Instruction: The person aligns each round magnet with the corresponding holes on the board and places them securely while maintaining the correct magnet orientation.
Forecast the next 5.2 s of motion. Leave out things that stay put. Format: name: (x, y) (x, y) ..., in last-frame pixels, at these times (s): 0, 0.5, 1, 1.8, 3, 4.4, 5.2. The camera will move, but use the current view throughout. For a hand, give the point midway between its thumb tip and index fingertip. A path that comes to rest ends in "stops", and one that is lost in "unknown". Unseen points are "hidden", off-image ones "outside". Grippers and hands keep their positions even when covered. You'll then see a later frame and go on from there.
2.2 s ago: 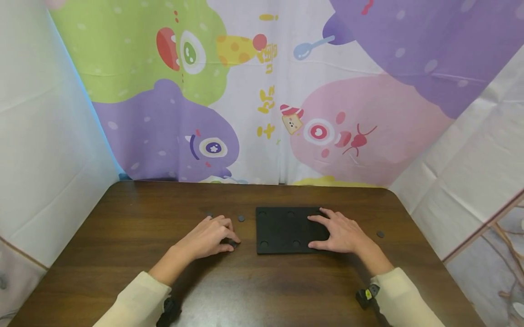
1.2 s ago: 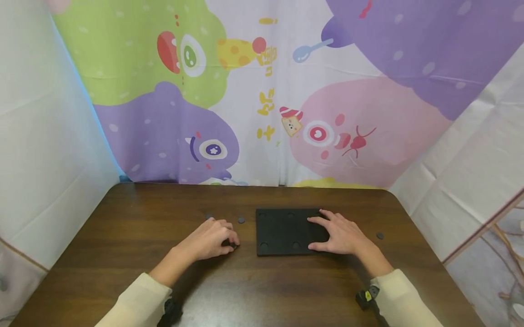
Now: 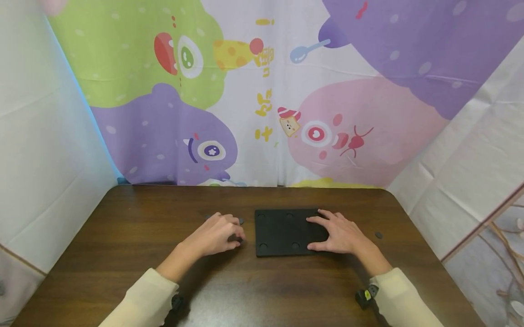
round dark gray magnet: (239, 239) (244, 237) (252, 236) (261, 239) (263, 245) stops
left hand: (240, 238) (245, 237) (251, 235) (260, 238) (262, 244) (262, 241) (251, 233)

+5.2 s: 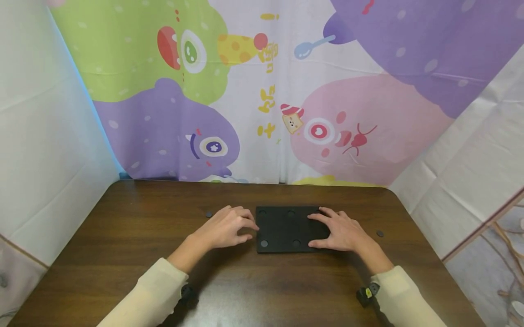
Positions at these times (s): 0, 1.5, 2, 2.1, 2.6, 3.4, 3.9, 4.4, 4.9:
left hand: (253, 230) (229, 224) (221, 226) (219, 226) (212, 228) (207, 232) (206, 234) stops

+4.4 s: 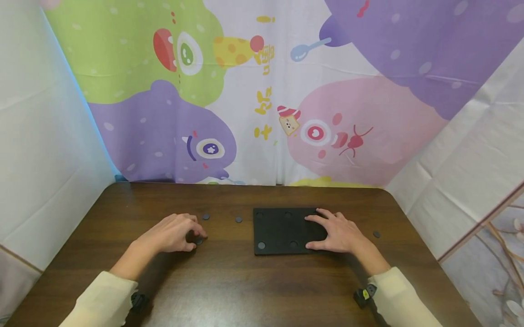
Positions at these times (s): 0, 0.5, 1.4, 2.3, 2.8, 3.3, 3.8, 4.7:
round dark gray magnet: (198, 241) (198, 240) (198, 240) (198, 236) (199, 232) (202, 228) (208, 226) (219, 222)
left hand: (202, 239) (201, 240) (199, 240) (199, 235) (200, 231) (204, 227) (209, 225) (221, 221)

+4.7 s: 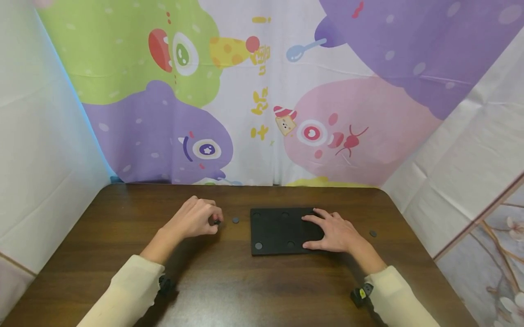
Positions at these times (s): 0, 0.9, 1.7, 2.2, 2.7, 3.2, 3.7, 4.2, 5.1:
round dark gray magnet: (216, 223) (223, 216) (232, 212) (237, 210) (241, 208) (245, 209) (248, 207) (252, 209) (257, 212)
left hand: (218, 221) (224, 216) (232, 212) (236, 210) (240, 208) (243, 208) (247, 207) (251, 208) (256, 212)

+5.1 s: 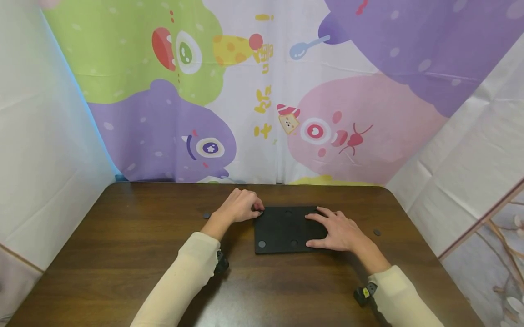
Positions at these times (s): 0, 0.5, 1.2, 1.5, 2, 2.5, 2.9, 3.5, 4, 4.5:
left hand: (259, 210) (259, 210) (259, 211) (259, 211) (258, 210) (254, 209) (250, 209) (244, 213) (242, 216) (240, 216)

